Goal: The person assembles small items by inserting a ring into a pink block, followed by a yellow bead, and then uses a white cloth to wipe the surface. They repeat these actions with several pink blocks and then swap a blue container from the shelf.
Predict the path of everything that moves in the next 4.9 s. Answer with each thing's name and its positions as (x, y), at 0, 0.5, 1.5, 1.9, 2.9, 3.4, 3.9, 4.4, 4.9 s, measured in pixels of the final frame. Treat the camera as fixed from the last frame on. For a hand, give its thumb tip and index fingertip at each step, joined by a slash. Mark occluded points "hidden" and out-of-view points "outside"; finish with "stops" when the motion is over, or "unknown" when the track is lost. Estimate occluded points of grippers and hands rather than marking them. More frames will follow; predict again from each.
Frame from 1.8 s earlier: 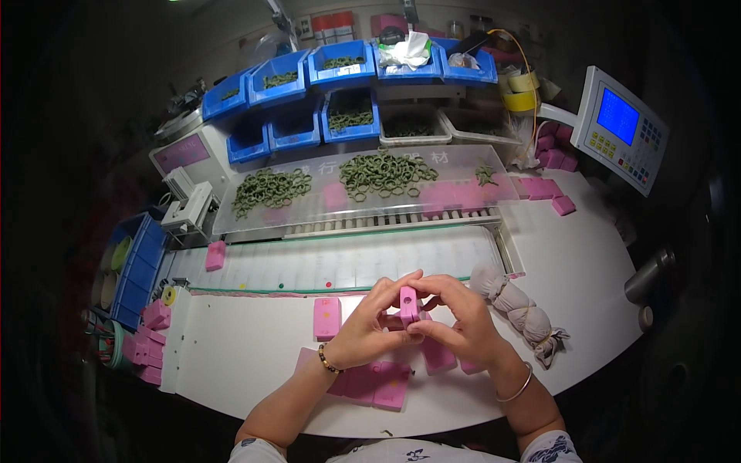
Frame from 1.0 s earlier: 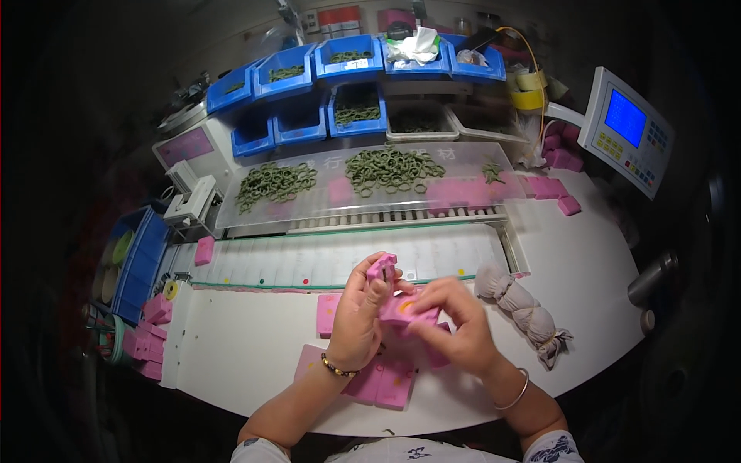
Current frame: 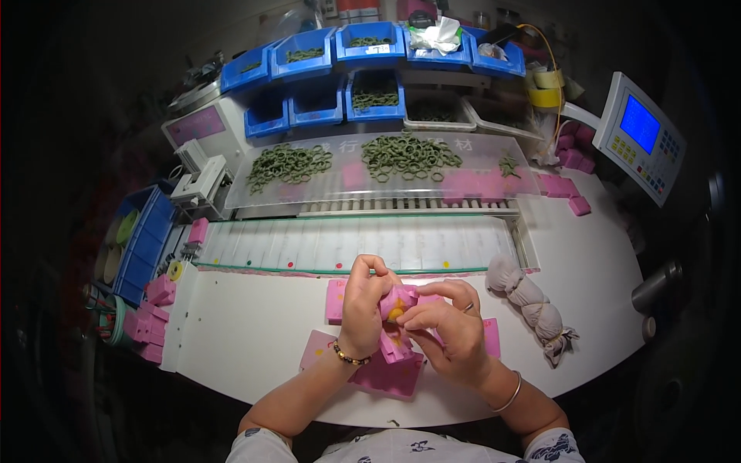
pink rubber mold block: (396, 322) (397, 347) (418, 322) (421, 325) (410, 350) (353, 245) (417, 280) (406, 280) (397, 302)
green wax ring: (401, 321) (436, 287) (430, 295) (435, 302) (436, 296) hidden hidden hidden hidden
left hand: (381, 280)/(383, 273) (412, 287)/(424, 299) (419, 302)/(424, 291) (422, 308)/(430, 293) (430, 308)/(421, 317) (381, 214)/(376, 225) (419, 225)/(431, 238) (390, 245)/(424, 257) (382, 255)/(423, 269)
right hand: (408, 333)/(411, 326) (450, 315)/(446, 312) (441, 306)/(443, 290) (443, 307)/(440, 295) (450, 284)/(432, 280) (454, 280)/(444, 266) (421, 319)/(425, 288) (413, 333)/(401, 311) (511, 322)/(508, 270)

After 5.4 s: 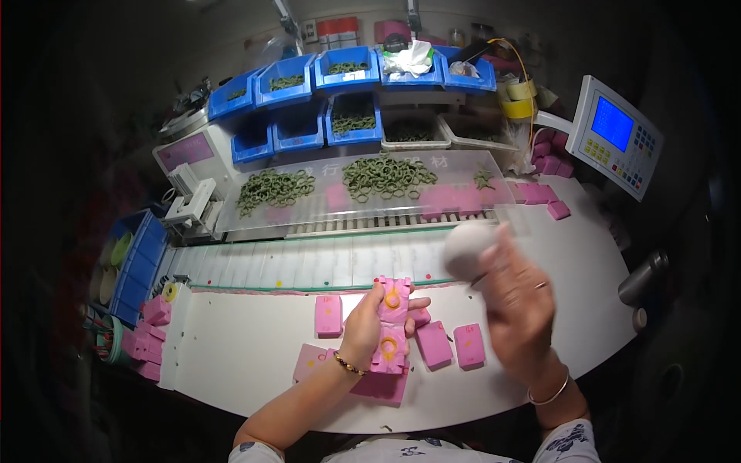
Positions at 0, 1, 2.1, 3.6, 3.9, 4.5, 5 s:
pink rubber mold block: (390, 324) (372, 313) (397, 307) (257, 264) (255, 256) (252, 243) (252, 243)
pink rubber mold block: (337, 197) (337, 197) (337, 197) (337, 197) (337, 197) (341, 194) (384, 233)
tied white cloth bundle: (486, 272) (445, 323) (522, 317) stops
left hand: (378, 281)/(409, 290) (326, 283)/(351, 252) (364, 281)/(386, 289) (280, 268)/(266, 259) (276, 256)/(256, 243) (349, 207)/(341, 196) (378, 247)/(364, 226)
right hand: (493, 289)/(488, 247) (447, 354)/(413, 326) (420, 347)/(414, 341) (416, 305)/(423, 263) (430, 293)/(436, 256) (443, 284)/(449, 255) (439, 286)/(445, 258)

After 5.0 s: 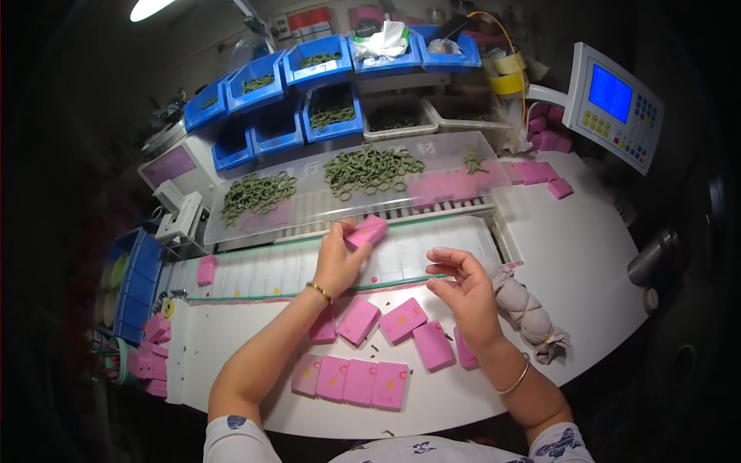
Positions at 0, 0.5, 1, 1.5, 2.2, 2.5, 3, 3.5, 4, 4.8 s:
pink rubber mold block: (367, 233) (404, 303) (391, 303) (393, 319) (351, 359) (350, 347) (367, 370) (375, 357) (372, 370) (375, 370)
green wax ring: hidden hidden (419, 300) (406, 314) (389, 333) (377, 336) (410, 298) (397, 304) (410, 309) (416, 307)
left hand: (368, 245)/(352, 224) (407, 318)/(394, 274) (400, 321)/(392, 264) (406, 304)/(406, 292) (384, 287)/(389, 298) (371, 293)/(377, 289) (401, 303)/(414, 316) (400, 316)/(401, 311) (409, 321)/(412, 328) (412, 325)/(418, 329)
right hand: (429, 284)/(434, 254) (416, 307)/(416, 261) (425, 316)/(421, 262) (430, 300)/(417, 278) (404, 333)/(402, 328) (397, 341)/(392, 340) (424, 320)/(423, 316) (413, 325)/(415, 317) (426, 300)/(415, 294) (423, 297)/(411, 289)

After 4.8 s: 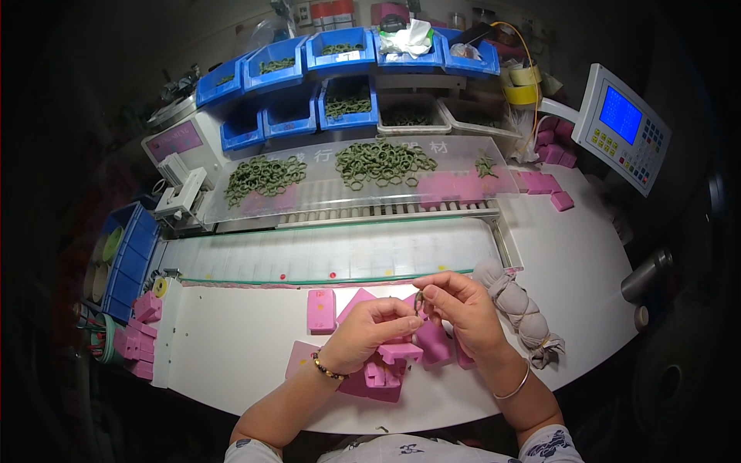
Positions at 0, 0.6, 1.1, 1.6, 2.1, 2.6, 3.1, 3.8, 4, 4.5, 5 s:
pink rubber mold block: (390, 361) (400, 353) (403, 346) (309, 184) (401, 299) (387, 296) (382, 311) (375, 315) (397, 312) (384, 317) (370, 288)
green wax ring: (419, 302) (417, 304) (419, 305) (320, 135) hidden hidden hidden hidden hidden hidden hidden
tied white cloth bundle: (519, 309) (519, 309) (519, 309) (519, 309) (519, 309) (519, 309) (503, 300) (529, 259) (446, 331) (431, 341) (402, 350)
left hand: (415, 320)/(420, 325) (413, 321)/(410, 318) (409, 319)/(410, 309) (321, 152)/(326, 169) (395, 249)/(417, 264) (369, 257)/(415, 278) (363, 262)/(406, 280) (357, 274)/(379, 289) (374, 267)/(395, 270) (353, 280)/(371, 273) (346, 281)/(360, 275)
right hand: (427, 292)/(415, 284) (416, 316)/(412, 297) (415, 316)/(409, 304) (412, 300)/(412, 276) (409, 328)/(400, 306) (391, 345)/(380, 333) (493, 325)/(498, 271) (532, 284)/(534, 239) (456, 339)/(423, 317) (441, 363)/(412, 349) (431, 375)/(390, 365)

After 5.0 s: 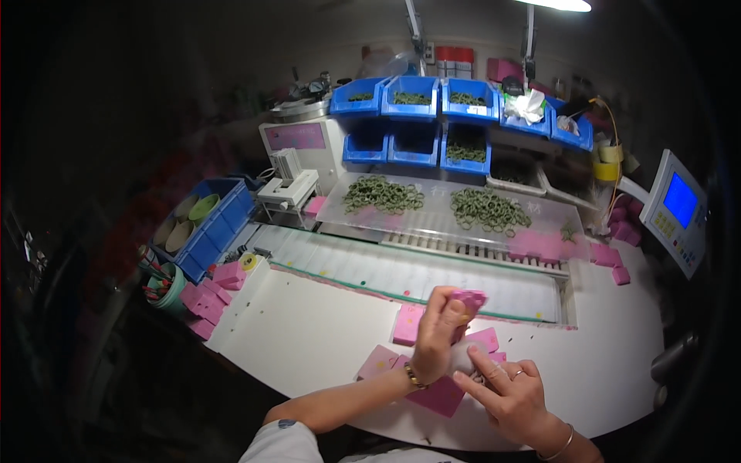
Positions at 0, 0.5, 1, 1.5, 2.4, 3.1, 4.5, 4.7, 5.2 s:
pink rubber mold block: (465, 310) (420, 301) (487, 322) (487, 331) (430, 291) (334, 247) (281, 209) stops
tied white cloth bundle: (480, 366) (567, 351) (570, 363) stops
left hand: (450, 300)/(458, 299) (401, 276)/(421, 291) (476, 320)/(482, 308) (477, 328)/(485, 321) (427, 308)/(417, 284) (338, 254)/(330, 243) (249, 190)/(248, 185) (253, 189)/(256, 178) (253, 183)/(248, 182)
right hand: (491, 396)/(463, 379) (571, 359)/(562, 340) (494, 346)/(501, 317) (487, 341)/(498, 326) (468, 318)/(473, 305) (395, 327)/(394, 309) (282, 333)/(268, 305) (281, 337)/(266, 306) (275, 342)/(261, 311)

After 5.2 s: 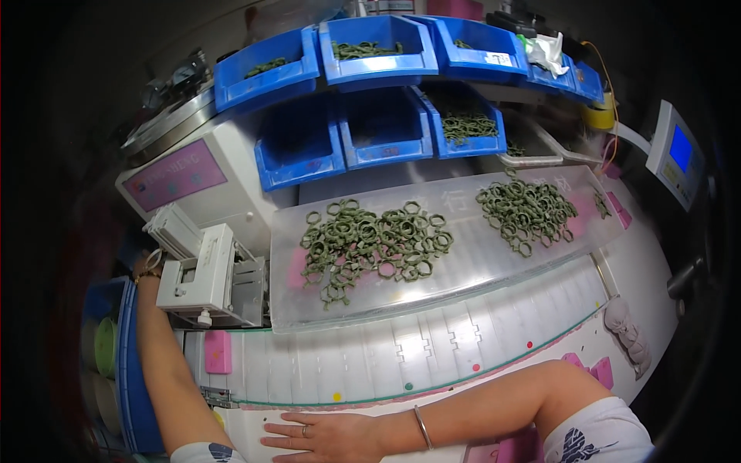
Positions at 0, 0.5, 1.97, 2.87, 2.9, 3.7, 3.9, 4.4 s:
empty blue plastic bin: hidden hidden (528, 421) (506, 439) (533, 430) (675, 269) (673, 276) (665, 282)
left hand: (164, 250)/(159, 248) (149, 248)/(146, 249) outside outside outside (458, 177)/(446, 172) (432, 169)/(422, 170) (436, 134)/(431, 140)
right hand: outside/(277, 460) outside/(275, 453) (470, 420)/(450, 399) (620, 417)/(649, 362) (626, 426)/(667, 364) (669, 317)/(674, 314) (666, 324)/(672, 322) (661, 330)/(667, 326)

